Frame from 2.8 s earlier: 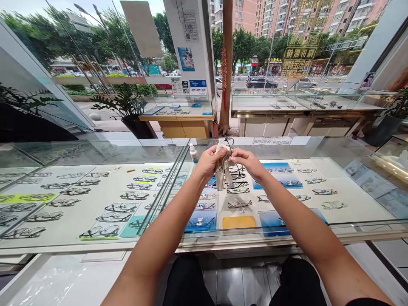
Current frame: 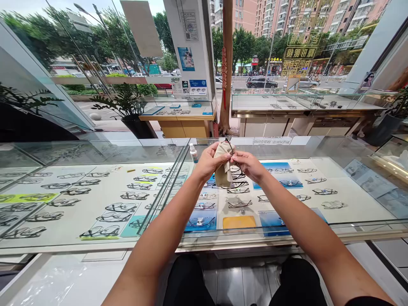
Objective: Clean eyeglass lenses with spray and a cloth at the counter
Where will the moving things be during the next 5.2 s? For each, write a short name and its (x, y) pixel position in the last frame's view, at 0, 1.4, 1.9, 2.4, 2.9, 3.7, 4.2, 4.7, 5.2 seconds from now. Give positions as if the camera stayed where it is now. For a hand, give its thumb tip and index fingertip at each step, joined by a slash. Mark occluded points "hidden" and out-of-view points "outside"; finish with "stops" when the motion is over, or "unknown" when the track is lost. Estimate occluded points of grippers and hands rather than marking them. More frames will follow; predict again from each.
beige cleaning cloth: (222, 166) (223, 165) (224, 164) (193, 159) (184, 180) (183, 183) stops
thin dark-framed eyeglasses: (228, 150) (228, 149) (227, 148) (241, 142) (241, 142) (229, 151) (234, 146) (229, 141) (230, 141)
left hand: (233, 155)/(230, 146) (233, 151)/(232, 150) (217, 138)/(222, 149) (206, 142)/(208, 153) (210, 164)/(210, 164) (234, 158)/(227, 139) (230, 153)/(218, 137) (226, 148)/(208, 136) (224, 147)/(210, 136)
right hand: (231, 157)/(232, 162) (230, 158)/(231, 163) (231, 156)/(232, 162) (244, 144)/(245, 149) (245, 144)/(245, 149) (239, 154)/(241, 159) (246, 149)/(245, 142) (237, 150)/(248, 134) (239, 148)/(247, 132)

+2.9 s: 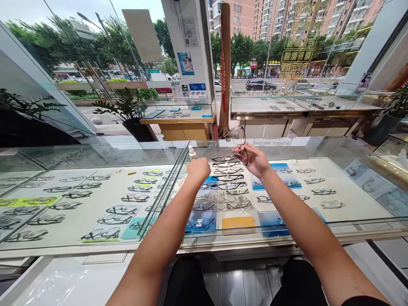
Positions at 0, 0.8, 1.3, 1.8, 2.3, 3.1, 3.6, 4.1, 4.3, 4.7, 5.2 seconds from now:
thin dark-framed eyeglasses: (238, 144) (227, 152) (232, 148) (227, 143) (228, 142) (229, 141) (229, 142) (227, 141) (228, 141) (226, 142) (228, 144)
left hand: (209, 165)/(209, 165) (233, 159)/(225, 141) (229, 154)/(217, 139) (224, 149)/(206, 138) (222, 148)/(209, 138) (222, 147)/(210, 137) (222, 148)/(210, 137) (223, 148)/(209, 137) (223, 148)/(209, 136) (223, 148)/(207, 136) (225, 151)/(210, 138)
right hand: (242, 145)/(243, 151) (237, 155)/(239, 160) (244, 150)/(243, 143) (235, 151)/(245, 135) (237, 149)/(245, 134) (238, 148)/(247, 134) (238, 148)/(246, 134) (238, 148)/(245, 135) (238, 148)/(246, 134) (237, 149)/(244, 135) (249, 141)/(244, 141)

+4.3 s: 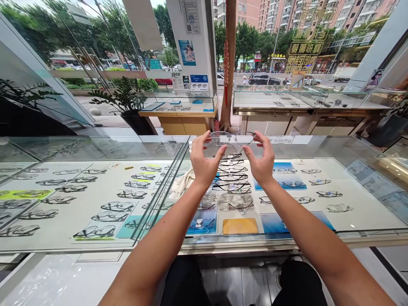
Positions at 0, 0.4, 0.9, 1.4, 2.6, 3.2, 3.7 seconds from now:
left hand: (227, 146)/(212, 132) (227, 146)/(209, 131) (228, 150)/(213, 134) (230, 150)/(214, 134) (230, 150)/(228, 152) (228, 149)/(226, 151) (225, 145)/(226, 145)
right hand: (243, 147)/(252, 131) (242, 148)/(250, 132) (256, 139)/(250, 138) (253, 140)/(249, 139) (240, 147)/(239, 151) (245, 150)/(246, 158) (264, 147)/(270, 154)

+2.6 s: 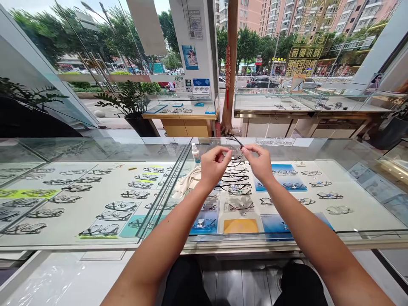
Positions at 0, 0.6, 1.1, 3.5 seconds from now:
left hand: (231, 152)/(229, 153) (230, 150)/(227, 153) (227, 147)/(227, 146) outside
right hand: (241, 149)/(241, 152) (246, 151)/(247, 159) (264, 149)/(271, 155) (265, 153)/(268, 157)

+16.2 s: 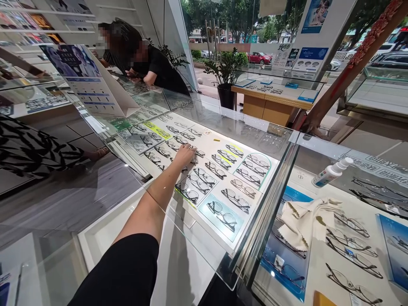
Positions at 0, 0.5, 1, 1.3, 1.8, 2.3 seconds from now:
left hand: (192, 158)/(195, 156) (190, 163)/(189, 166) (169, 259)/(157, 267) (312, 291)/(289, 278) (381, 191)/(380, 187) (375, 198)/(370, 192)

